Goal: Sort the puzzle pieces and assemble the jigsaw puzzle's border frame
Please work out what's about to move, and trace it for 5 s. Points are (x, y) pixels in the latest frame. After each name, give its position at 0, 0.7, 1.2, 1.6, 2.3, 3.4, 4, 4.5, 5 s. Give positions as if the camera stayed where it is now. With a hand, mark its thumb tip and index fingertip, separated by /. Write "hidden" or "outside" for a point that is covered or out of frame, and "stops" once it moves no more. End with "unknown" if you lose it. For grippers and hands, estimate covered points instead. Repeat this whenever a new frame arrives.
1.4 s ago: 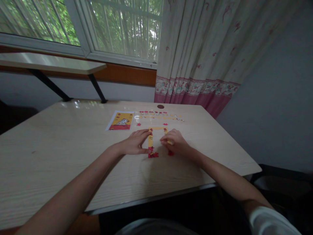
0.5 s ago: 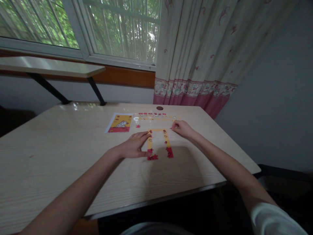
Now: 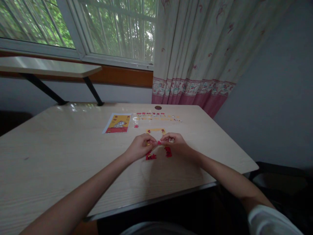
red puzzle piece: (159, 142) (159, 140) (160, 153) (160, 156) stops
red puzzle piece: (136, 126) (136, 126) (136, 126) (136, 126) (136, 126) (137, 126) (158, 138) (161, 141) (163, 155)
left hand: (156, 143)/(157, 144) (155, 140)/(155, 142) (151, 151)/(150, 133) (152, 154)/(152, 135) (156, 157)/(154, 136) (137, 127)/(137, 125) (158, 135)/(157, 132) (160, 138)/(159, 133) (155, 152)/(157, 141)
right hand: (160, 142)/(161, 141) (163, 141)/(163, 140) (165, 153)/(167, 153) (164, 156)/(166, 156) (164, 157)/(163, 157) (171, 136)/(170, 136) (165, 140)/(164, 135) (164, 144)/(163, 140) (166, 157)/(167, 153)

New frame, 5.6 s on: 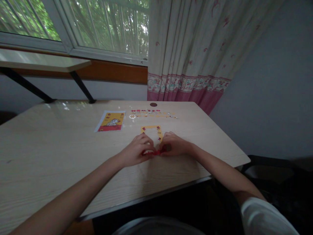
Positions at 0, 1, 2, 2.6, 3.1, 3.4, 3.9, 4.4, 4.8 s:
left hand: (154, 156)/(157, 152) (154, 158)/(160, 157) (142, 137)/(143, 130) (144, 138)/(145, 128) (145, 139)/(145, 128) (146, 147)/(145, 131) (146, 150)/(145, 131) (145, 148)/(144, 130) (134, 134)/(123, 127)
right hand: (162, 156)/(162, 152) (165, 155)/(162, 153) (162, 138)/(159, 130) (160, 135)/(157, 126) (160, 139)/(157, 126) (161, 151)/(158, 130) (162, 153)/(159, 130) unknown

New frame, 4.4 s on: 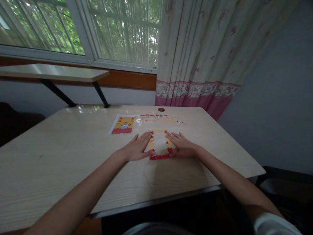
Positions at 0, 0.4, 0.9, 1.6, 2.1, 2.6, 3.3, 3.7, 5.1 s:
puzzle reference picture sheet: (123, 125) (123, 126) (128, 128) (130, 136) stops
left hand: (153, 152)/(152, 134) (143, 137)/(132, 130) (148, 141)/(138, 135) (153, 145)/(143, 145) (154, 145)/(145, 145) (120, 127)/(121, 122) (125, 132)/(125, 128) (125, 132)/(125, 128) (150, 151)/(151, 151)

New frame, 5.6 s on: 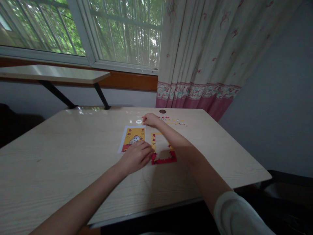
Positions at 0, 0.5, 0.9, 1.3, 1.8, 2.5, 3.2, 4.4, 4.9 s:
yellow puzzle piece: (143, 123) (156, 133) (161, 141) (160, 139) (158, 137) stops
left hand: (152, 154)/(152, 155) (150, 143)/(152, 143) (158, 145)/(160, 146) (157, 144)/(158, 145) (154, 151)/(152, 148) (153, 151)/(151, 149) (153, 151)/(151, 148) (162, 142)/(157, 140) (155, 150)/(150, 150)
right hand: (144, 124)/(144, 123) (157, 133)/(155, 133) (162, 140)/(159, 137) (162, 141)/(162, 137) (159, 137)/(159, 136) (158, 137)/(157, 136) (162, 134)/(159, 134) unknown

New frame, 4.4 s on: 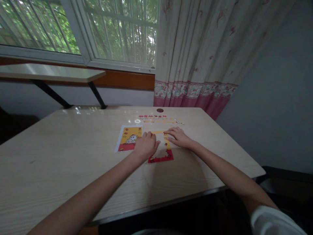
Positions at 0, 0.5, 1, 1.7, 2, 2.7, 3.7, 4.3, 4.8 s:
yellow puzzle piece: (145, 121) (145, 121) (145, 121) (145, 121) (145, 121) (145, 121) (152, 127) (154, 137) (154, 138)
left hand: (160, 141)/(154, 139) (152, 149)/(148, 149) (153, 150)/(150, 142) (153, 149)/(150, 141) (153, 150)/(150, 141) (149, 148)/(145, 142) (152, 147)/(149, 139) (155, 150)/(152, 140) (155, 150)/(153, 140)

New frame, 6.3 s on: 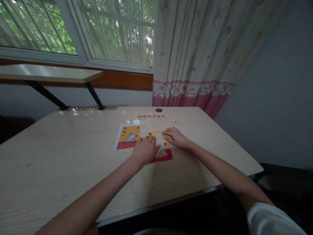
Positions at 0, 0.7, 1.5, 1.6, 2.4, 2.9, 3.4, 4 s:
yellow puzzle piece: (169, 121) (168, 122) (165, 130) (163, 132) (157, 133) (161, 131) (159, 134) (157, 134)
left hand: (160, 145)/(156, 141) (158, 146)/(156, 139) (154, 136)/(155, 138) (155, 135)/(156, 138) (155, 135)/(155, 137) (148, 137)/(151, 136) (148, 139)/(152, 137) (151, 139)/(156, 136)
right hand: (164, 138)/(161, 135) (168, 122)/(168, 122) (165, 132)/(165, 131) (163, 133)/(163, 132) (161, 135)/(160, 134) (163, 130)/(163, 131) (161, 133)/(161, 134) (160, 134)/(160, 134)

